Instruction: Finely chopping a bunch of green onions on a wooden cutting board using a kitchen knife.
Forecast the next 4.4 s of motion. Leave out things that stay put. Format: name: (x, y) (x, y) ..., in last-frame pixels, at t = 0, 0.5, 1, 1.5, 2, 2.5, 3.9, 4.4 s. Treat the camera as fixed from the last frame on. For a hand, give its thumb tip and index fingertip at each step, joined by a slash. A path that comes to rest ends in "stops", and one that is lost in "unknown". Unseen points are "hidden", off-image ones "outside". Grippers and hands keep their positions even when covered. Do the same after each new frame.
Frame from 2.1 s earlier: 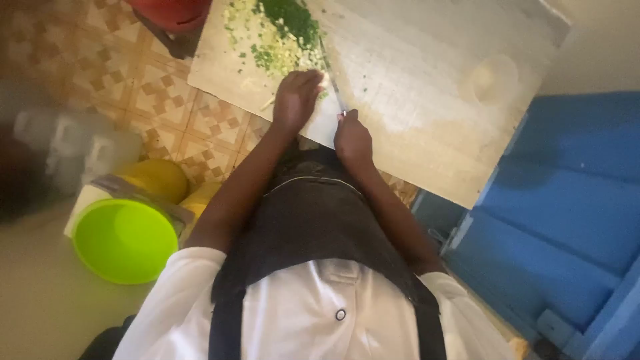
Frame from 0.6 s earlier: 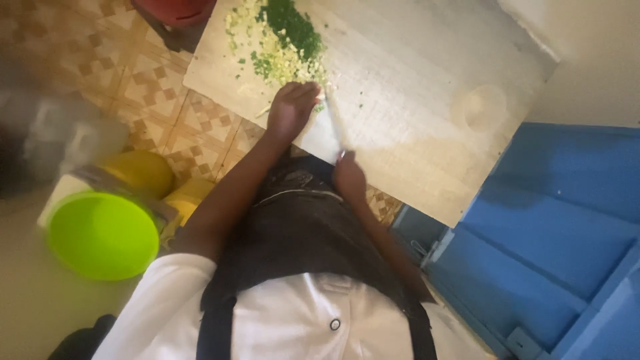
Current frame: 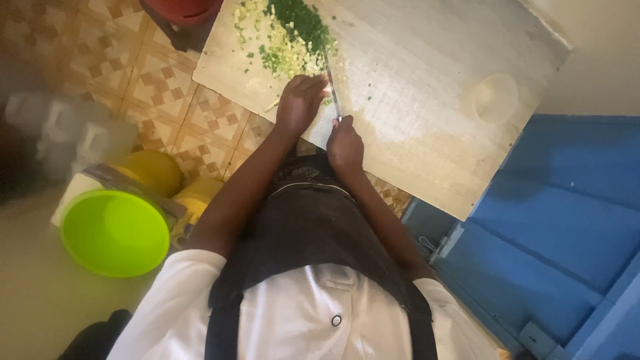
kitchen knife: (334, 97) (327, 77) (330, 88) (337, 90) (329, 94) (332, 107) (331, 98) (323, 79)
right hand: (335, 121)/(342, 127) (328, 102)/(335, 105) (333, 111)/(345, 107) (341, 117)/(345, 123) (332, 122)/(338, 127) (333, 143)/(336, 134) (331, 126)/(338, 130) (323, 104)/(331, 106)

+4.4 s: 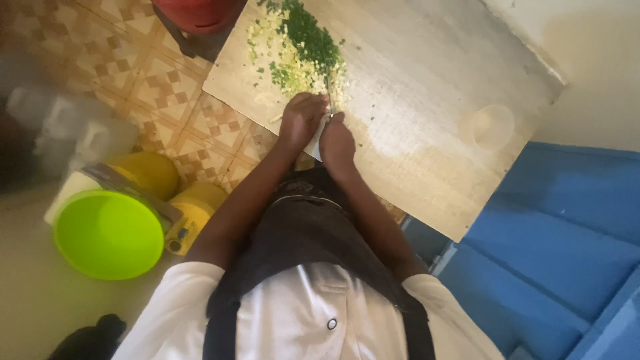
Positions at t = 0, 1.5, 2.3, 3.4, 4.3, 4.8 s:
kitchen knife: (329, 98) (331, 116) (328, 102) (330, 109) (338, 120) (328, 110)
right hand: (328, 122)/(335, 123) (331, 142)/(337, 148) (327, 125)/(332, 130) (328, 130)/(335, 133) (338, 149)/(346, 152) (328, 133)/(337, 134)

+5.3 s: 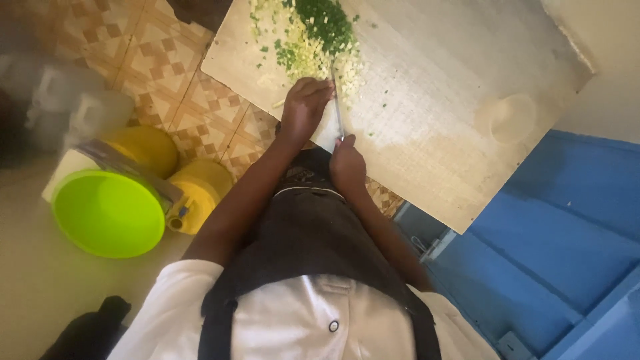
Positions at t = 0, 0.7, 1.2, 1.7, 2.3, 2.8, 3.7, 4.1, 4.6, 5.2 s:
kitchen knife: (338, 113) (338, 99) (345, 100) (333, 99) (335, 100) (337, 106) (332, 112) (335, 118) (338, 105) (331, 105)
right hand: (337, 141)/(345, 144) (339, 123)/(346, 123) (346, 132)/(352, 130) (333, 128)/(336, 131) (340, 129)/(347, 126) (338, 134)/(345, 137) (331, 142)/(339, 145) (334, 148)/(341, 152) (340, 138)/(352, 130) (332, 134)/(336, 139)

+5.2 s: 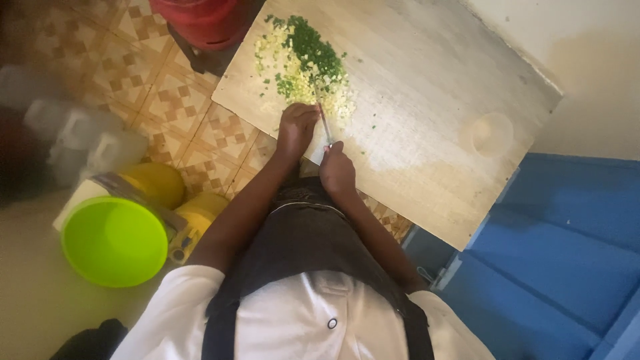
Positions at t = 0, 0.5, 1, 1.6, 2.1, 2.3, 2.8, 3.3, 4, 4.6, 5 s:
kitchen knife: (325, 123) (324, 129) (332, 141) (329, 135) (326, 126) (327, 128) (321, 120) (318, 110) (335, 143) (317, 117) (324, 138)
right hand: (327, 148)/(331, 154) (325, 165)/(329, 156) (332, 172)/(347, 164) (333, 164)/(343, 159) (328, 156)/(340, 149) (332, 158)/(343, 156) (324, 143)/(329, 149) (315, 129)/(323, 133) (341, 178)/(346, 168) (319, 139)/(324, 144) (327, 165)/(335, 168)

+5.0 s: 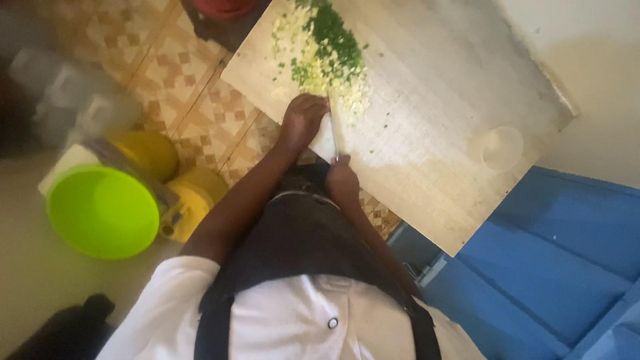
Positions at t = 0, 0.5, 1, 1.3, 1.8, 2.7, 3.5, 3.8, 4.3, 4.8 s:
kitchen knife: (334, 133) (341, 128) (331, 113) (327, 105) (330, 113) (329, 115) (328, 109) (338, 135) (349, 156) (362, 160)
right hand: (333, 161)/(341, 164) (343, 159)/(350, 151) (331, 137)/(338, 142) (328, 127)/(335, 129) (333, 142)/(340, 140) (330, 140)/(337, 145) (330, 138)/(341, 133) (344, 164)/(356, 161) (355, 186)/(369, 181) (378, 183)/(385, 185)

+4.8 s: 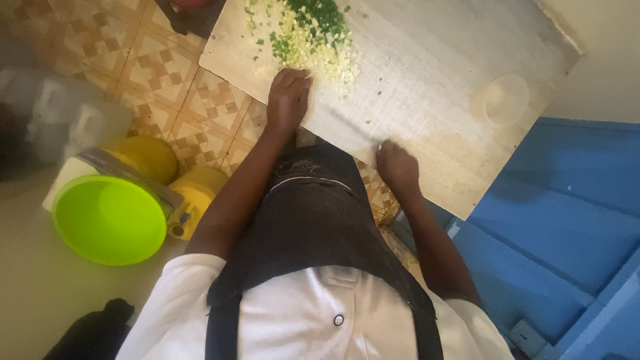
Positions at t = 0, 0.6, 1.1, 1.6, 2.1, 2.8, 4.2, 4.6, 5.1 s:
kitchen knife: (357, 132) (370, 92) (316, 86) (309, 79) (318, 106) (333, 103) (327, 91) (316, 88) (313, 89)
right hand: (377, 154)/(385, 155) (397, 105)/(401, 99) (327, 114)/(329, 116) (317, 111)/(318, 113) (324, 144)/(323, 130) (328, 41)/(329, 32) (337, 129)/(345, 110) (327, 123)/(330, 112) (321, 121)/(324, 119)

